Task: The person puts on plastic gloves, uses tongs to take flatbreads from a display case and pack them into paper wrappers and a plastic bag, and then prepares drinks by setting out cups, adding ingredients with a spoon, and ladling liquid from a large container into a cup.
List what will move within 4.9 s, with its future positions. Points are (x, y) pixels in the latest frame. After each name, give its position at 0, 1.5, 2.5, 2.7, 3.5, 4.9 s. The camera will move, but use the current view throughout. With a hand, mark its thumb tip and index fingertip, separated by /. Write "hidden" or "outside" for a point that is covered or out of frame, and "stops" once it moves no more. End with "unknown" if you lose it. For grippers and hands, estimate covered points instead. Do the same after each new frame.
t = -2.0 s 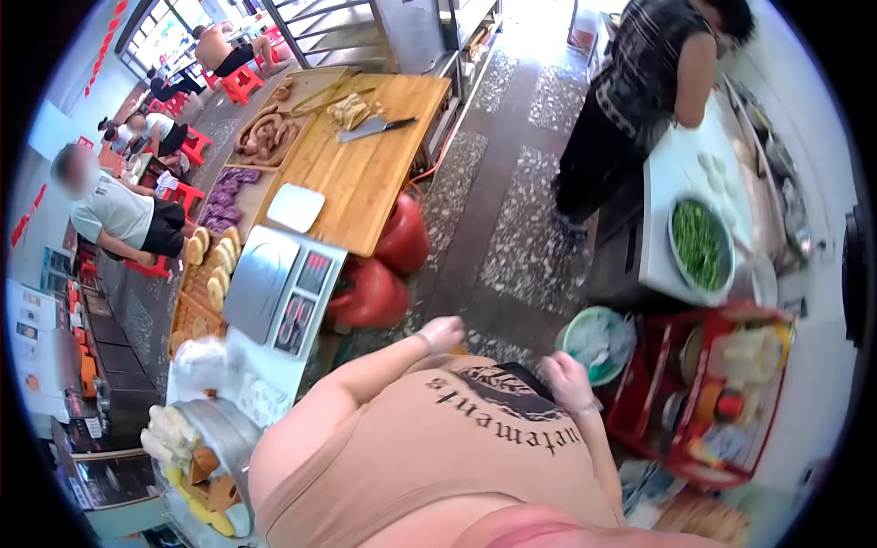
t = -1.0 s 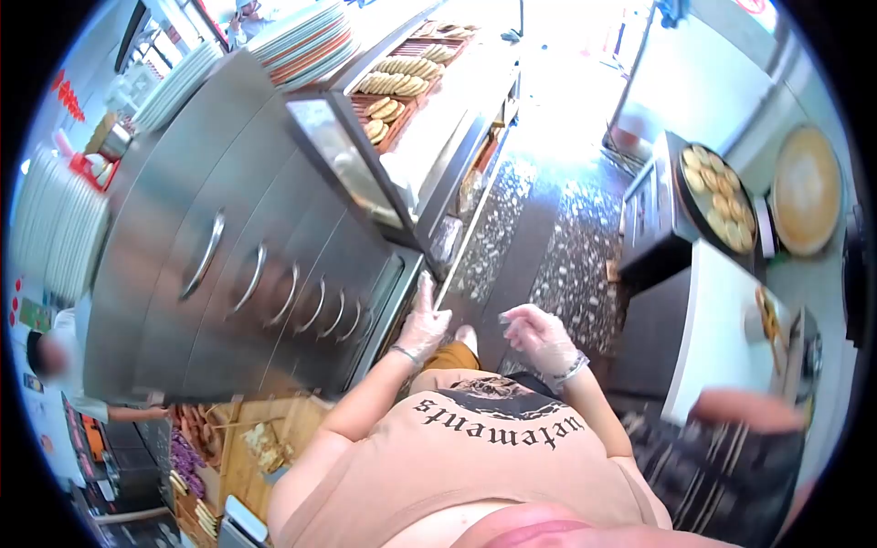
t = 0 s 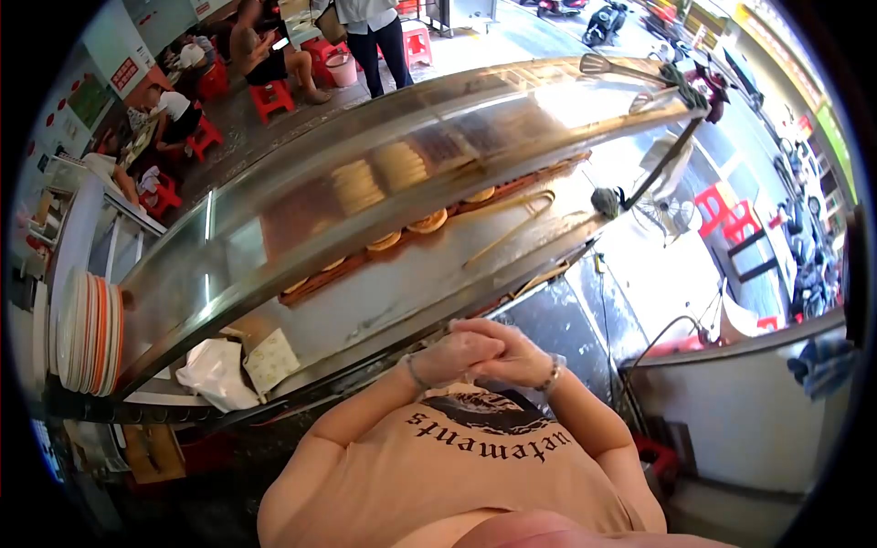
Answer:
left hand: (495, 347)/(496, 364) (607, 211)/(612, 206) (451, 198)/(442, 184) (451, 209)/(451, 194) (475, 226)/(441, 213) (565, 237)/(515, 217)
right hand: (473, 372)/(459, 329) (580, 178)/(553, 219) (530, 263)/(530, 271) (536, 275)/(534, 277) (601, 247)/(549, 187) (603, 242)/(545, 211)

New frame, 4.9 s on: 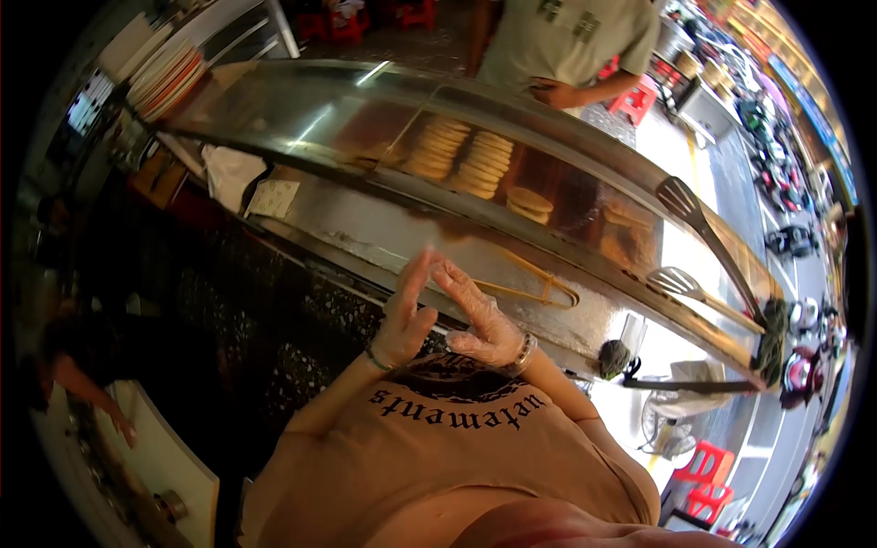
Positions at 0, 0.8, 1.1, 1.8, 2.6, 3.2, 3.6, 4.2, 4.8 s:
left hand: (437, 312)/(426, 254) (46, 285)/(48, 237) (39, 285)/(34, 239) (47, 306)/(35, 258) (44, 321)/(27, 263) (270, 243)/(271, 249) (228, 192)/(202, 196) (256, 148)/(238, 149) (251, 147)/(272, 108)

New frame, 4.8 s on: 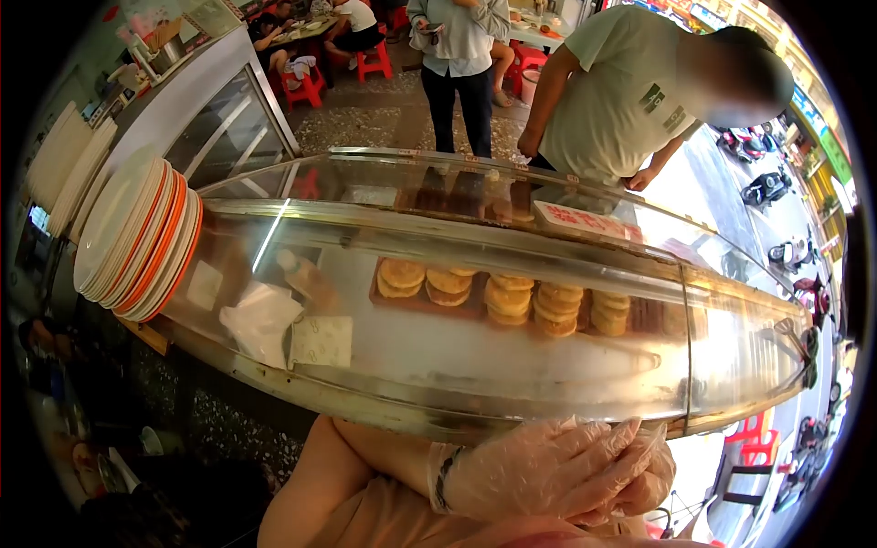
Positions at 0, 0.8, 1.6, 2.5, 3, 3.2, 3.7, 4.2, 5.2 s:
wooden tongs: (635, 408) (635, 408) (635, 408) (635, 408) (635, 408) (635, 408) (635, 408) (616, 390) (622, 362)
left hand: (604, 487)/(643, 439) (602, 499)/(644, 437) outside/(695, 494) (565, 531)/(587, 502) (531, 491)/(501, 519) (544, 494)/(514, 526) (590, 496)/(577, 522) (556, 503)/(530, 523) (497, 475)/(490, 504)
right hand: (561, 491)/(594, 477) (572, 516)/(594, 500) (648, 547)/(728, 497) (650, 537)/(643, 517) (675, 459)/(681, 474) (673, 462)/(683, 469) (631, 487)/(651, 498) (616, 394)/(616, 384) (619, 377)/(623, 362)

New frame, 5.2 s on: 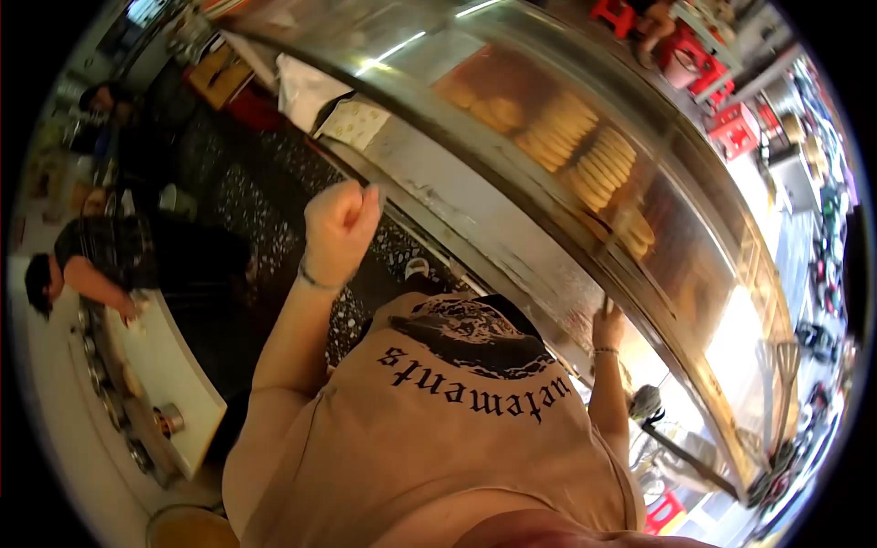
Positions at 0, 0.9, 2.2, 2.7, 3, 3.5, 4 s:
wooden tongs: (606, 299) (481, 202) (475, 142) (522, 223) (625, 320) (637, 306) (631, 289)
patterned paper wrapper: (354, 125) (353, 119) (447, 164) (475, 185) (471, 225) (478, 255) (482, 248)
left hand: (378, 188)/(351, 215) (361, 121)/(360, 117) (440, 161)/(444, 158) (459, 173)/(460, 169) (450, 213)/(452, 215) (459, 246)/(464, 241) (467, 242)/(468, 241)
right hand: (594, 310)/(607, 302) (465, 230)/(497, 230) (455, 162)/(469, 154) (513, 263)/(530, 236) (630, 301)/(621, 309) (638, 280)/(639, 271) (630, 273)/(631, 259)

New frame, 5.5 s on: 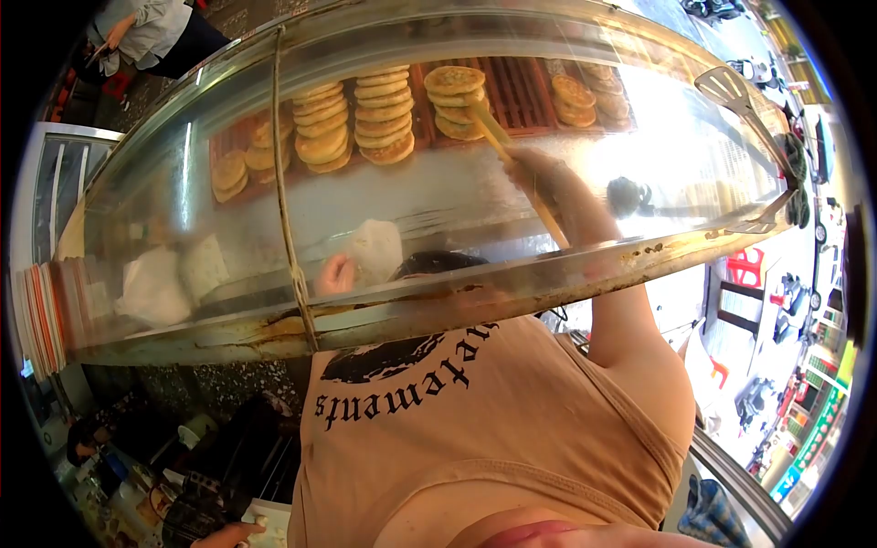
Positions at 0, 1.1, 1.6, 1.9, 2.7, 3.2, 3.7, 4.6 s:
wooden tongs: (518, 171) (508, 175) (510, 166) (517, 152) (472, 231) (427, 240) (428, 268) (468, 167)
patterned paper wrapper: (373, 251) (360, 248) (366, 243) (353, 239) (320, 158) (339, 205) (340, 223) (311, 199)
round golden flatbread: (456, 95) (466, 119) (478, 111) (492, 96) (399, 152) (366, 212) (359, 228) hidden
left hand: (351, 260)/(353, 262) (339, 259)/(341, 257) (344, 256)/(343, 259) (331, 254)/(335, 249) (308, 167)/(308, 165) (311, 186)/(313, 176) (347, 241)/(352, 224) (296, 216)/(290, 206)
right hand: (505, 154)/(504, 166) (503, 193)/(505, 205) (492, 150)/(497, 166) (506, 150)/(509, 157) (464, 219)/(457, 216) (429, 243)/(428, 243) (397, 260)/(397, 256) (467, 208)/(450, 154)

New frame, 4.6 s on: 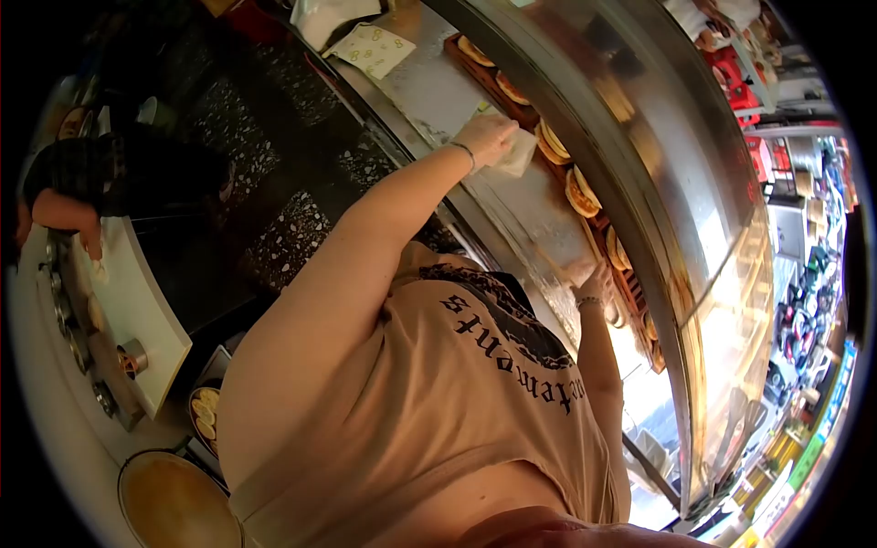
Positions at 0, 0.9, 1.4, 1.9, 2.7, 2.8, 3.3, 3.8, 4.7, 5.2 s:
patterned paper wrapper: (507, 142) (497, 137) hidden hidden hidden hidden hidden hidden (508, 147) (490, 140)
clear plastic bag: hidden (341, 1) outside outside (459, 104) (472, 118) (477, 123) (430, 108) (430, 130) (417, 105)
left hand: (504, 141)/(509, 130) (342, 14)/(343, 13) (325, 0)/(327, 1) (325, 2)/outside (425, 69)/(441, 83) (435, 83)/(446, 93) (446, 103)/(454, 119) (442, 104)/(451, 112) (405, 112)/(404, 88) (352, 156)/(350, 156)
right hand: (568, 288)/(603, 255) (542, 232)/(570, 234) outside/(332, 3) outside (499, 105)/(510, 98) (519, 116)/(528, 112) (527, 128)/(528, 126) (442, 108)/(445, 104) (467, 133)/(469, 138) (508, 88)/(515, 80)

